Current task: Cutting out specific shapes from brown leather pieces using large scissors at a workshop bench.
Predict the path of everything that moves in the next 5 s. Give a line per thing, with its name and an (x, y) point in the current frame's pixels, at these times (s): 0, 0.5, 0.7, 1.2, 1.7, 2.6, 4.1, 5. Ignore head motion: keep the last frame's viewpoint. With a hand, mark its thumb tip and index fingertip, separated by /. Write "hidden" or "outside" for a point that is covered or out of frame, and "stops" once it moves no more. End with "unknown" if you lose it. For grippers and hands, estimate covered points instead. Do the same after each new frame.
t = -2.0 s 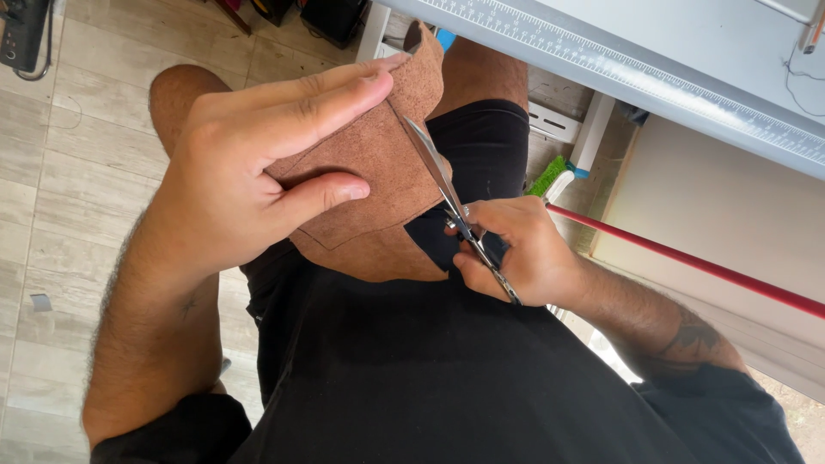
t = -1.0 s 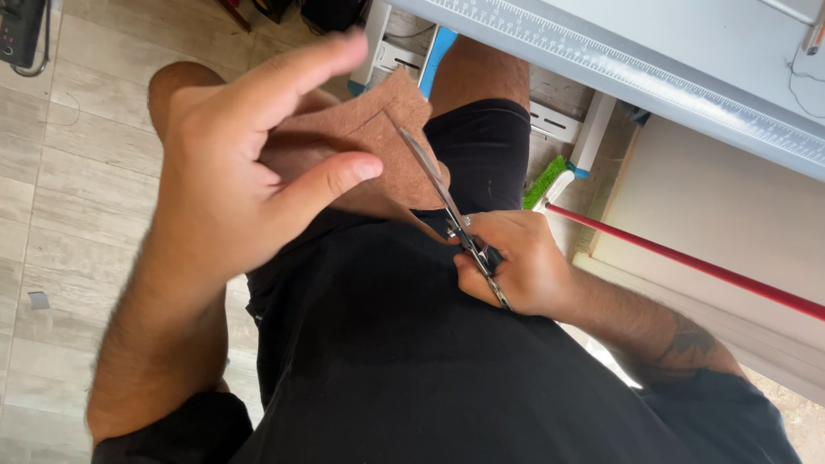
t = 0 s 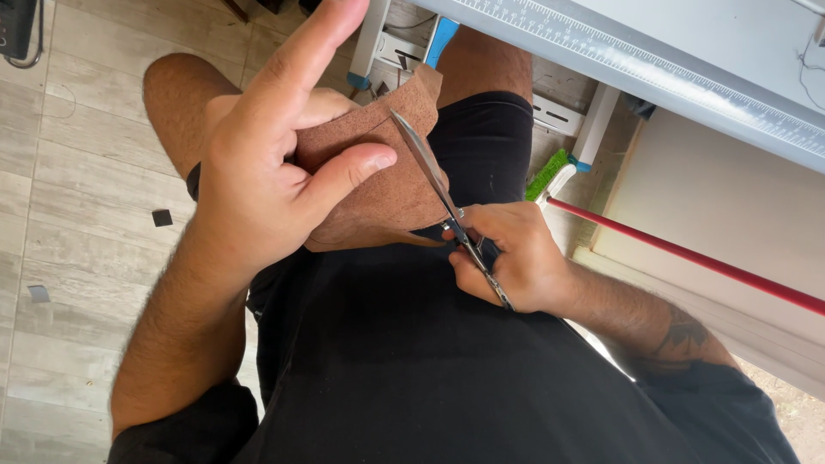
large metal scissors: (455, 222) (452, 227) (456, 225) (453, 219) (449, 221) (446, 219) (437, 208) (519, 134)
brown leather piece with marked outline: (383, 191) (384, 193) (386, 196) (389, 199) (394, 194) (401, 208) (389, 228) (384, 288)
narrow brown leather offcut: hidden hidden hidden hidden hidden (436, 119) (428, 174) (441, 168)
left hand: (402, 141)/(347, 1) (400, 148)/(340, 5) (404, 150)/(348, 10) (402, 154)/(339, 13) (393, 139)/outside (412, 156)/(325, 10) (426, 198)/(378, 184) (434, 277)/(453, 214)
right hand: (460, 252)/(448, 238) (454, 255)/(447, 241) (454, 257)/(451, 244) (455, 246)/(451, 239) (450, 249)/(449, 238) (456, 249)/(457, 245) (448, 249)/(453, 246) (454, 207)/(467, 153)

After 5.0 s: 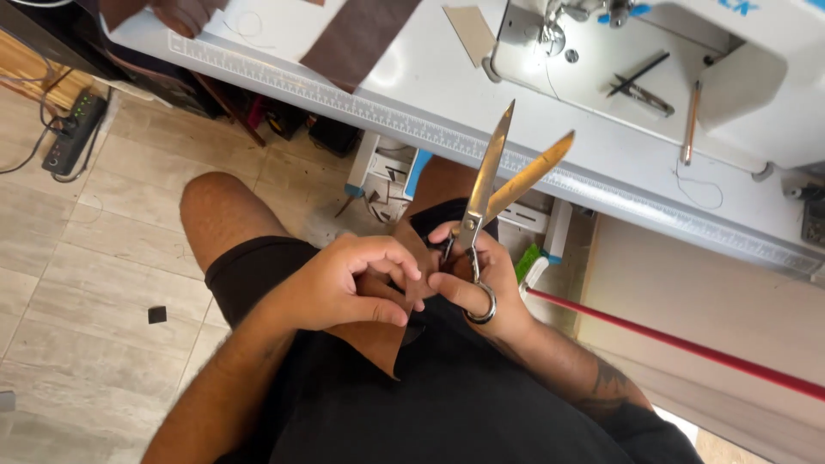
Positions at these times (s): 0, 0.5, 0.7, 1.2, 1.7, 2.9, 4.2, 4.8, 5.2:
large metal scissors: (472, 224) outside outside (380, 140) (418, 137) (410, 208) (401, 265) (403, 267) (405, 271)
brown leather piece with marked outline: (376, 335) (317, 279) (302, 286) (338, 220) (349, 200) (293, 222) (289, 235) (291, 240) (282, 240)
narrow brown leather offcut: (418, 247) outside outside outside outside outside hidden hidden hidden
left hand: (414, 325)/(427, 279) (320, 221)/(326, 214) (303, 220)/(307, 199) (296, 177)/(290, 146) (307, 239)/(409, 233) (330, 213)/(270, 157) (340, 221)/(298, 199) (341, 225)/(300, 204) (342, 227)/(304, 208)
right hand: (429, 277)/(437, 238) outside (428, 13)/outside (348, 196)/(356, 153) (358, 184)/(379, 150) (371, 232)/(392, 224) (392, 297)/(394, 279) (395, 297)/(397, 281) (408, 297)/(401, 288)

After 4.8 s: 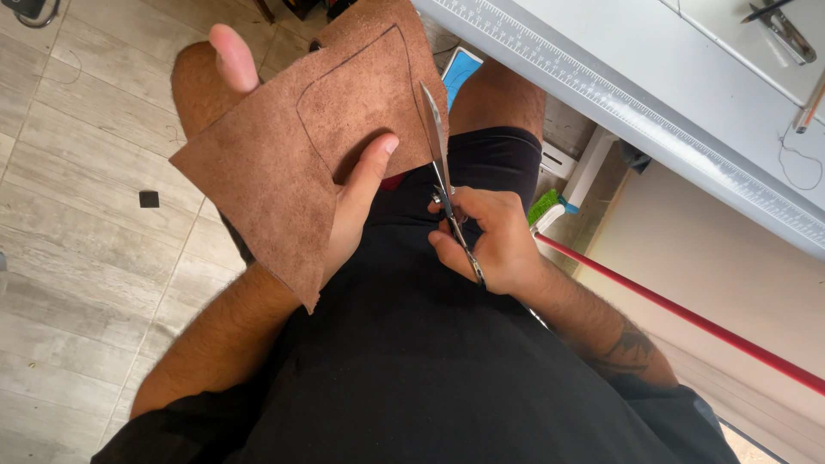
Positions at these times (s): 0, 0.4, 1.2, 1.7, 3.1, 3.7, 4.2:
brown leather piece with marked outline: (316, 142) (304, 141) (297, 140) (313, 150) (323, 156) (326, 157) (339, 121)
left hand: (386, 133)/(330, 95) (387, 136)/(335, 101) (385, 137)/(324, 104) (397, 150)/(347, 119) (403, 159)/(361, 132) (412, 162)/(339, 125) (175, 120)/outside
right hand: (430, 233)/(434, 214) (442, 235)/(436, 223) (439, 237)/(434, 228) (436, 236)/(433, 217) (440, 236)/(434, 215) (440, 234)/(438, 223) (448, 232)/(444, 223)

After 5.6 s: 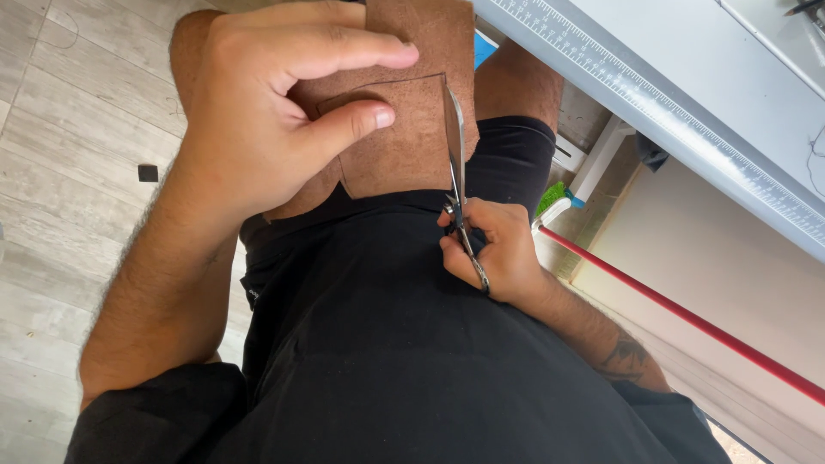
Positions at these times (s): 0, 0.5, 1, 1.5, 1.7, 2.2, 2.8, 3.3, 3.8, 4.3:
brown leather piece with marked outline: (393, 139) (405, 141) (409, 151) (406, 154) (405, 154) (403, 154) (411, 155) (413, 156) stops
left hand: (404, 107)/(409, 52) (396, 90)/(424, 82) (406, 126)/(423, 82) (401, 132)/(417, 85) (399, 129)/(415, 81) (402, 133)/(415, 84) (409, 144)/(425, 101) (408, 148)/(427, 104) (414, 156)/(436, 111) (412, 160)/(438, 115)
right hand: (447, 239)/(444, 228) (445, 239)/(444, 228) (451, 239)/(466, 236) (456, 236)/(459, 231) (459, 237)/(455, 229) (455, 238)/(450, 229) (454, 231)/(464, 231) (456, 232)/(473, 239) (450, 226)/(470, 229) (460, 222)/(470, 228)

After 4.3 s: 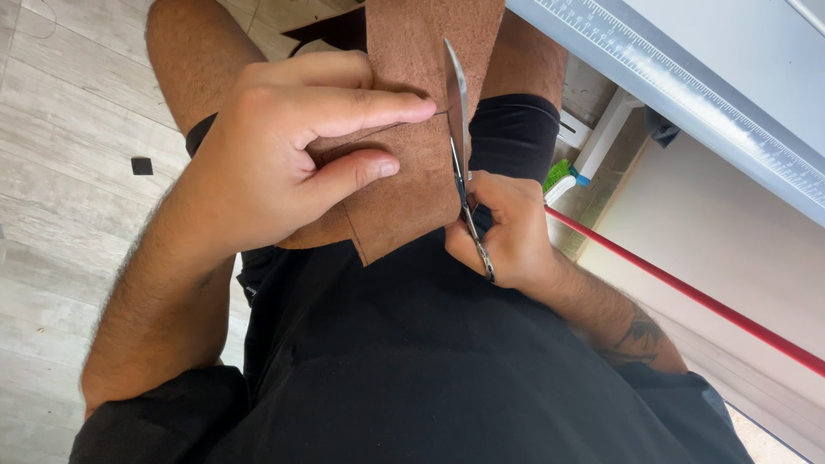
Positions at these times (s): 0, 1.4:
large metal scissors: (463, 198) (467, 150)
brown leather piece with marked outline: (412, 152) outside
left hand: (407, 154)/(432, 103) (395, 80)/(340, 26)
right hand: (461, 213)/(472, 220) (434, 174)/(443, 164)

